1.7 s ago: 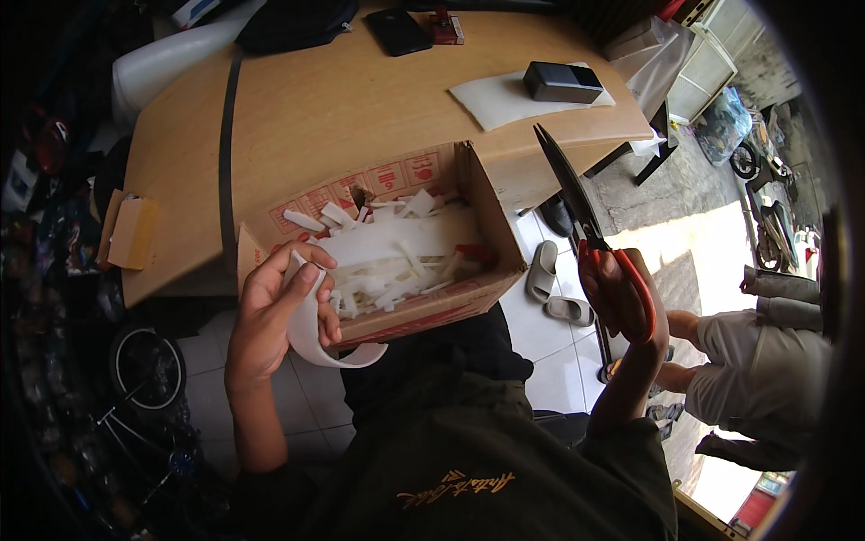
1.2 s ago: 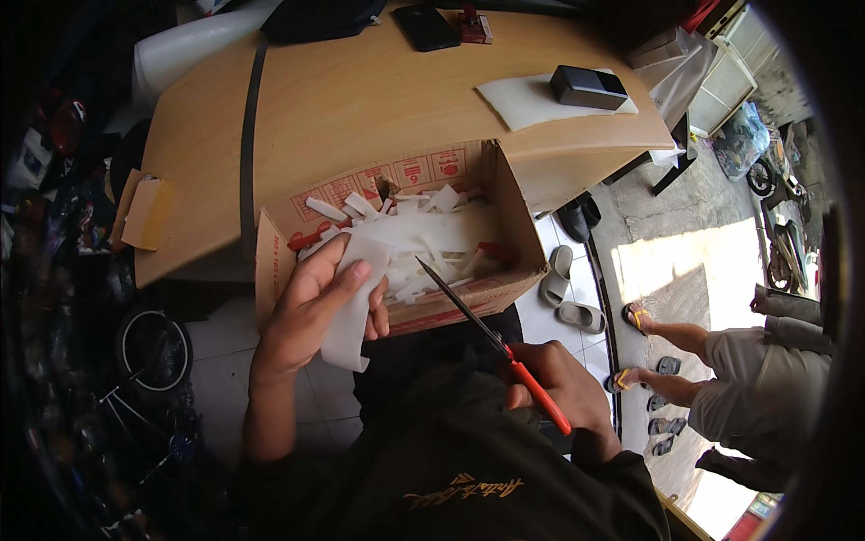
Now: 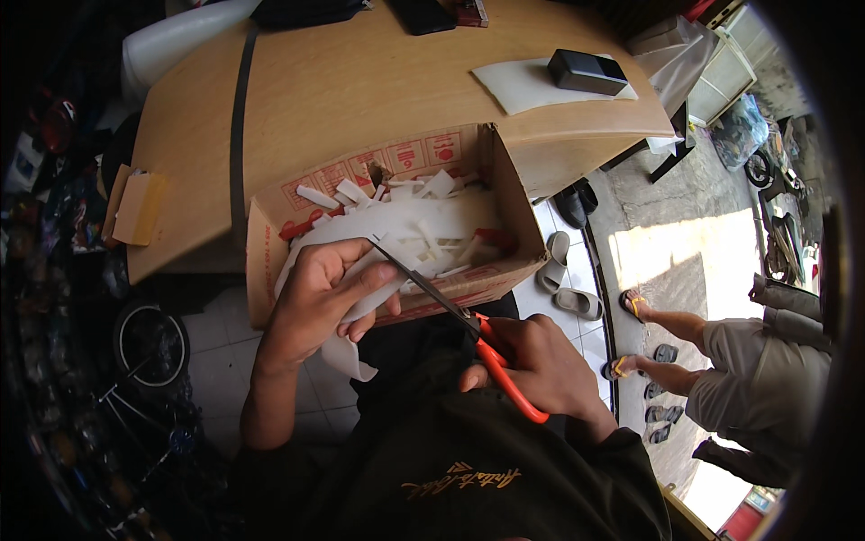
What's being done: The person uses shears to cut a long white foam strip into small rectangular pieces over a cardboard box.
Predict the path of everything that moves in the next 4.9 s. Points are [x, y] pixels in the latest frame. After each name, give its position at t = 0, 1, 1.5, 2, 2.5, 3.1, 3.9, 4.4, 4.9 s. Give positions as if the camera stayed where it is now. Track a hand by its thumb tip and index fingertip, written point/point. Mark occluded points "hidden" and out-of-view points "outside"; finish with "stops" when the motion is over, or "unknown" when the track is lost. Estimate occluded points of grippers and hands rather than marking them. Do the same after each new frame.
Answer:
red-handled shears: [473, 329] [473, 322] [500, 300] [493, 308] [470, 301] [458, 281] [475, 337] [488, 340] [477, 333]
long white foam strip: [345, 314] [346, 308] [381, 302] [365, 295] [419, 328] [398, 316] [345, 317] [346, 309] [347, 308]
left hand: [389, 266]/[398, 273] [393, 264]/[402, 271] [411, 267]/[410, 283] [378, 251]/[369, 237] [366, 301]/[342, 289] [337, 288]/[323, 264] [340, 274]/[347, 234] [395, 270]/[401, 280] [401, 269]/[404, 285]
right hand: [456, 386]/[494, 356] [456, 374]/[495, 352] [518, 360]/[500, 319] [475, 356]/[482, 351] [442, 334]/[444, 324] [443, 322]/[450, 324] [448, 374]/[464, 364] [474, 398]/[510, 367] [459, 378]/[497, 364]

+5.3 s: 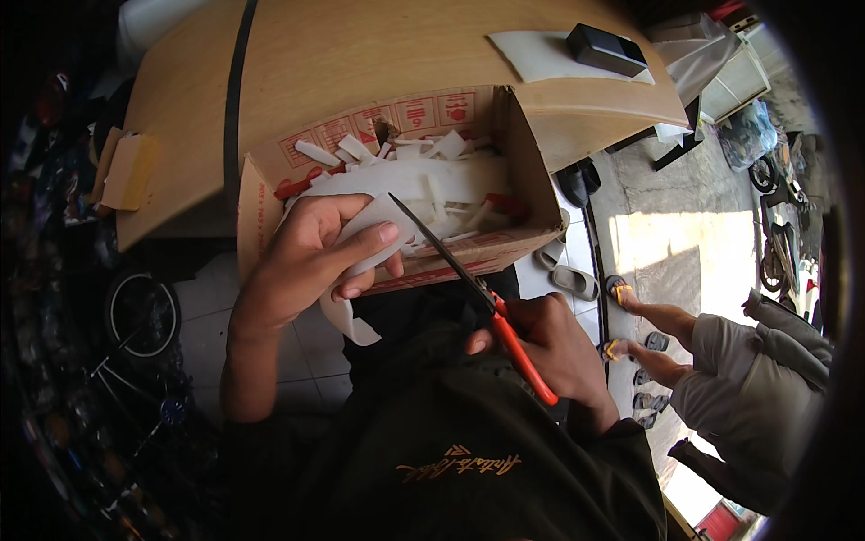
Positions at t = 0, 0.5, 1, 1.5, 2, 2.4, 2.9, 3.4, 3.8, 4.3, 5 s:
red-handled shears: [488, 300] [499, 314] [486, 305] [484, 302] [507, 310] [490, 320] [483, 314] [487, 311] [483, 309] [485, 306] [488, 318]
long white foam strip: [345, 268] [352, 267] [359, 275] [334, 291] [321, 291] [330, 294] [333, 297] [333, 303] [329, 304] [325, 301] [338, 301]
left hand: [392, 227]/[401, 238] [389, 225]/[393, 230] [410, 239]/[405, 239] [398, 234]/[395, 238] [390, 225]/[387, 225] [401, 231]/[382, 211] [399, 238]/[367, 210] [400, 237]/[395, 239] [399, 232]/[400, 235] [402, 230]/[400, 241] [397, 229]/[385, 208]
right hand: [474, 343]/[509, 340] [484, 380]/[513, 349] [464, 368]/[511, 341] [473, 348]/[510, 339] [490, 366]/[512, 347] [475, 382]/[518, 353] [467, 374]/[509, 350] [467, 371]/[511, 348] [463, 373]/[514, 349] [467, 355]/[508, 344] [471, 385]/[515, 352]

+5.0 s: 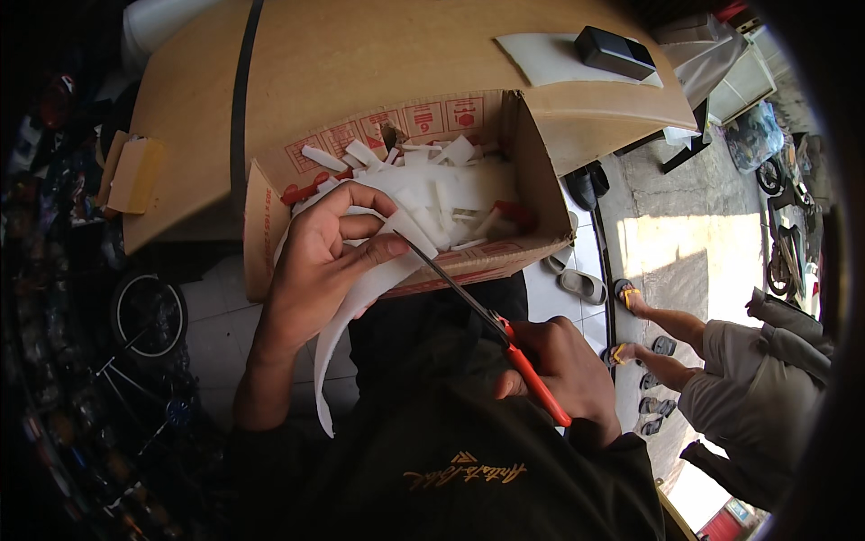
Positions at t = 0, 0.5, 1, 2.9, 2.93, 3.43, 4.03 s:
red-handled shears: [497, 327] [506, 314] [502, 314] [498, 314] [498, 314] [513, 309] [496, 315]
left hand: [405, 238]/[392, 215] [411, 248]/[397, 217] [410, 234]/[411, 234] [409, 237]/[410, 246] [408, 236]/[410, 246] [398, 244]/[398, 240] [410, 240]/[411, 235]
right hand: [479, 396]/[524, 361] [484, 365]/[518, 357] [481, 378]/[519, 354] [476, 373]/[526, 350] [477, 369]/[526, 350] [485, 363]/[531, 352] [474, 382]/[522, 351]

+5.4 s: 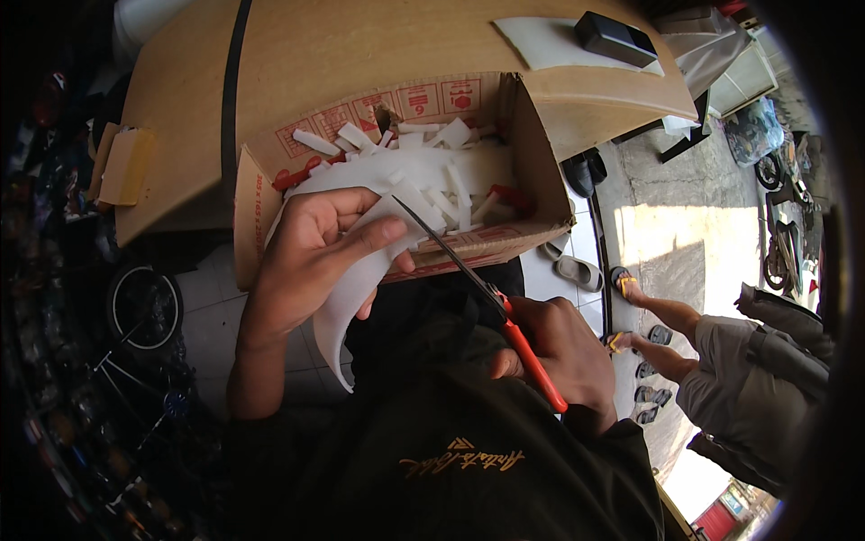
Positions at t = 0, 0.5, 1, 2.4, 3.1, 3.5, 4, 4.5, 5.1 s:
left hand: [402, 221]/[406, 228] [408, 224]/[406, 235] [389, 212]/[394, 212] [388, 220]/[392, 228] [395, 223]/[371, 203] [403, 236]/[378, 199] [384, 241]/[369, 221] [390, 236]/[382, 223] [399, 237]/[391, 224]
right hand: [476, 371]/[519, 340] [476, 353]/[518, 338] [488, 378]/[519, 338] [487, 344]/[528, 338] [473, 374]/[519, 342] [474, 353]/[519, 340] [481, 353]/[527, 344] [485, 384]/[512, 346] [473, 360]/[508, 342]

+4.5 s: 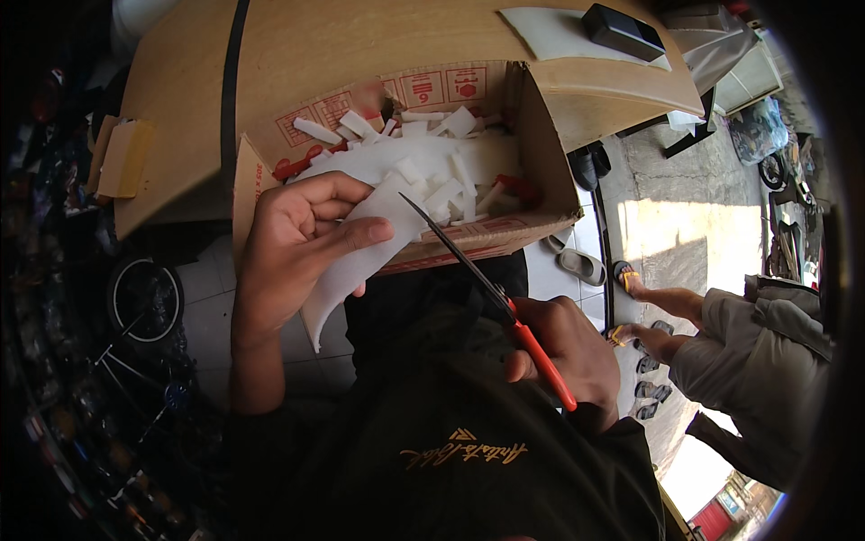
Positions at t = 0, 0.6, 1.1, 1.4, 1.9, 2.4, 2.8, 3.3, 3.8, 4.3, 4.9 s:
long white foam strip: [351, 270] [355, 274] [346, 268] [357, 268] [356, 270] [363, 261] [362, 250] [367, 257] [370, 260] [375, 263] [369, 249]
left hand: [392, 227]/[385, 213] [402, 228]/[394, 215] [385, 226]/[377, 209] [404, 230]/[381, 190] [400, 225]/[367, 176] [396, 233]/[383, 217] [395, 224]/[387, 202] [412, 234]/[401, 217] [393, 230]/[394, 217] [408, 218]/[406, 221] [386, 209]/[393, 202]
right hand: [489, 379]/[516, 340] [477, 355]/[512, 336] [491, 383]/[514, 336] [476, 380]/[507, 335] [471, 369]/[516, 339] [484, 342]/[507, 332] [501, 379]/[515, 326] [476, 370]/[513, 333] [478, 350]/[524, 333] [473, 375]/[510, 337] [488, 369]/[521, 338]

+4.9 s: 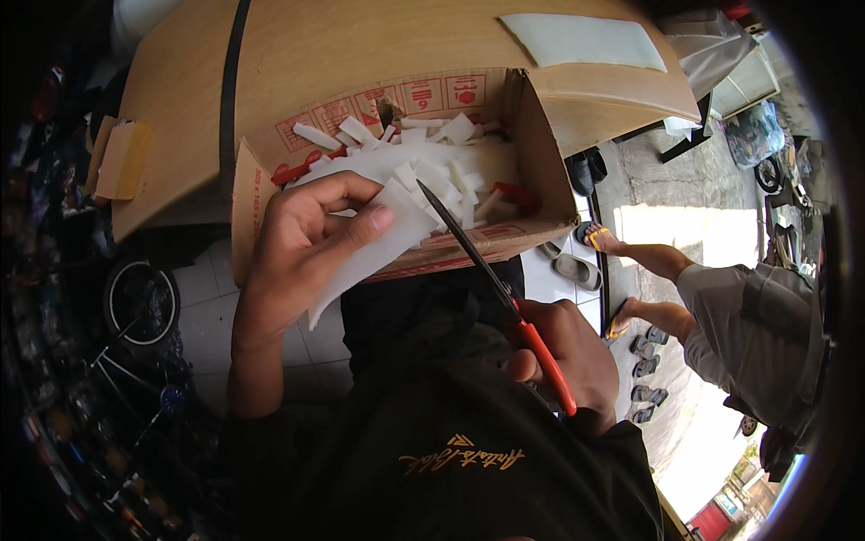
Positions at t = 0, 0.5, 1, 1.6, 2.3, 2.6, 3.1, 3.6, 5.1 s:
red-handled shears: [511, 304] [498, 306] [493, 306] [500, 298] [500, 311] [496, 307] [502, 300] [508, 305] [506, 307]
long white foam strip: [369, 256] [370, 262] [370, 261] [365, 264] [369, 259] [369, 258] [368, 249] [371, 243] [380, 231]
left hand: [387, 215]/[393, 208] [401, 225]/[378, 186] [400, 217]/[377, 187] [396, 237]/[384, 210] [402, 226]/[367, 191] [405, 227]/[367, 185] [393, 228]/[385, 215] [388, 219]/[382, 193] [398, 231]/[381, 194]
right hand: [487, 374]/[519, 343] [475, 385]/[509, 341] [468, 381]/[505, 339] [475, 351]/[516, 340] [480, 383]/[516, 344] [472, 372]/[510, 341] [480, 345]/[517, 336] [489, 384]/[517, 337] [486, 380]/[516, 341]

